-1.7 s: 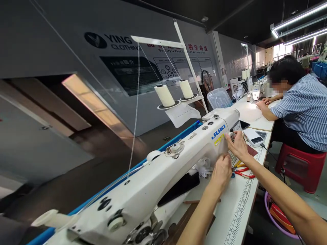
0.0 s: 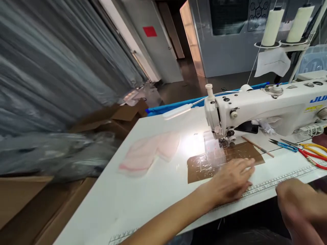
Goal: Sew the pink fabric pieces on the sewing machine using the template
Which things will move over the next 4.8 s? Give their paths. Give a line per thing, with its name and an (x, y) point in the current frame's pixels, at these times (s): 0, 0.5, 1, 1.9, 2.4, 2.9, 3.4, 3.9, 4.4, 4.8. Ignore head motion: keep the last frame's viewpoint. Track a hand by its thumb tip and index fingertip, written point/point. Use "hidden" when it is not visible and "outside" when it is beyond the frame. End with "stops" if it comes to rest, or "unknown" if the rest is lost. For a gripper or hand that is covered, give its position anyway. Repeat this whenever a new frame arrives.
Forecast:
sheer pale pink fabric strip: (217, 152) (219, 154) (219, 154) (220, 153) (221, 154) (220, 153) (217, 149) (216, 147) (216, 146) (215, 144)
left hand: (251, 182)/(255, 170) (217, 163)/(219, 164) (216, 160)/(218, 163) (217, 159)/(219, 161) (218, 161)/(220, 163) (217, 168)/(221, 166) (217, 170)/(220, 166) (217, 166)/(220, 157) (217, 164)/(220, 152) (218, 161)/(219, 149)

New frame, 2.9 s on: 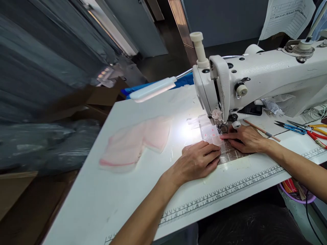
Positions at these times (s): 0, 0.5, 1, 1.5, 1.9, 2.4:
sheer pale pink fabric strip: (220, 141) (216, 136) (215, 134) (214, 132) (214, 130) (212, 128)
left hand: (218, 158)/(222, 155) (218, 160)/(221, 155) (217, 156)/(220, 145) (217, 153)/(219, 139) (218, 150)/(218, 135) (218, 148)/(215, 134)
right hand: (229, 141)/(219, 138) (228, 142)/(220, 140) (226, 140)/(220, 136) (226, 141)/(221, 138) (226, 140)/(220, 135) (229, 126)/(228, 132)

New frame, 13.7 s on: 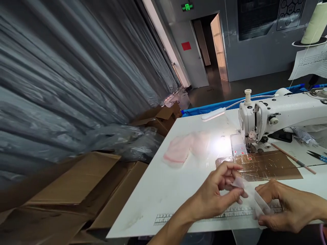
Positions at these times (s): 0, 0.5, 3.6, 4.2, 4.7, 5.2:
sheer pale pink fabric panel: (250, 194) (259, 198) (231, 145) (234, 145) (239, 154) (239, 153)
left hand: (246, 195)/(245, 173) (253, 187)/(252, 180) (224, 135)/(226, 136) (221, 137)/(229, 135) (225, 156)/(224, 159) (229, 157)/(231, 154)
right hand: (262, 223)/(258, 218) (258, 214)/(255, 200) unknown

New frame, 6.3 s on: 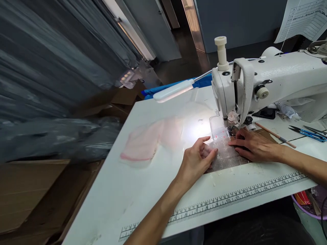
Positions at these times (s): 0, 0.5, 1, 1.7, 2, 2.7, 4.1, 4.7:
sheer pale pink fabric panel: (217, 136) (218, 135) (217, 136) (216, 137) (215, 135) (216, 131) stops
left hand: (216, 150)/(212, 139) (216, 150)/(214, 143) (216, 151)/(212, 141) (216, 152)/(213, 142) (213, 145)/(210, 139) (222, 132)/(222, 132) (229, 142)/(227, 140) (227, 141)/(228, 136)
right hand: (235, 149)/(226, 144) (237, 153)/(227, 149) (237, 152)/(228, 147) (240, 155)/(230, 154) (240, 158)/(231, 158) (238, 148)/(228, 145) stops

